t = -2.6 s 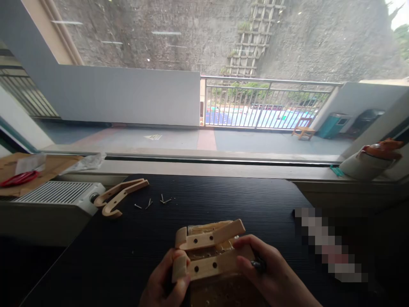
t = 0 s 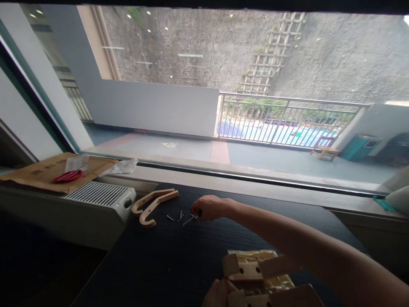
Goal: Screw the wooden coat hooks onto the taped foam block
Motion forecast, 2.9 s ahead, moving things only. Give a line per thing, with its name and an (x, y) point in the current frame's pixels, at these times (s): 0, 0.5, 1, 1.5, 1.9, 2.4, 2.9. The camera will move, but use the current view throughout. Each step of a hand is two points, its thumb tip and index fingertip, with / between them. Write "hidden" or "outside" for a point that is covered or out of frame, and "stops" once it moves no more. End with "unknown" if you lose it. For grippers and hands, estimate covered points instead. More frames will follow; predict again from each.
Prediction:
wooden coat hook: hidden hidden outside (241, 304) (236, 305) stops
black-handled screwdriver: (193, 217) (201, 213) (196, 214) outside outside outside outside
right hand: (202, 213)/(197, 216) (206, 213)/(202, 213) (202, 216)/(200, 214) outside outside outside outside

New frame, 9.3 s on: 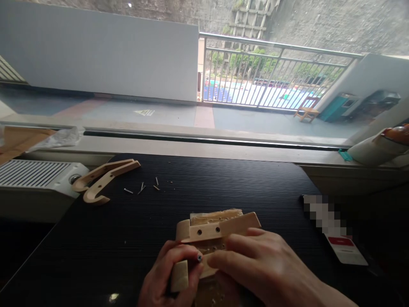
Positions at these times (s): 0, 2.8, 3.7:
wooden coat hook: (203, 269) (194, 271) (186, 269)
left hand: (199, 267)/(197, 255) (187, 283)/(188, 250) (205, 275)/(199, 262)
right hand: (217, 285)/(208, 274) (207, 276)/(208, 283) (210, 289)/(202, 297)

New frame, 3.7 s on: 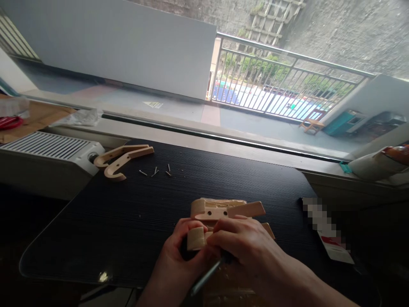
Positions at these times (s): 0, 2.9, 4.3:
wooden coat hook: (199, 238) (209, 239) (208, 239)
black-handled screwdriver: (210, 272) hidden (227, 244)
left hand: (216, 244)/(210, 235) (216, 241)/(213, 239) (217, 241)/(212, 243)

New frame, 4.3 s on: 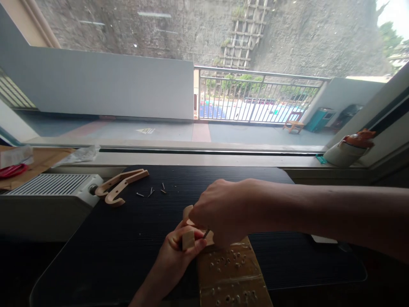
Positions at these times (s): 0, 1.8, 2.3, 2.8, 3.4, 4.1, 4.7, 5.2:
wooden coat hook: (199, 239) hidden hidden (208, 238) (199, 238) (190, 239) stops
right hand: (215, 234)/(212, 233) (209, 240)/(218, 223) (213, 227)/(217, 225) (214, 225)/(216, 231) (205, 239)/(205, 247) (213, 235)/(211, 232) (216, 231)/(210, 233) (209, 235)/(211, 228)

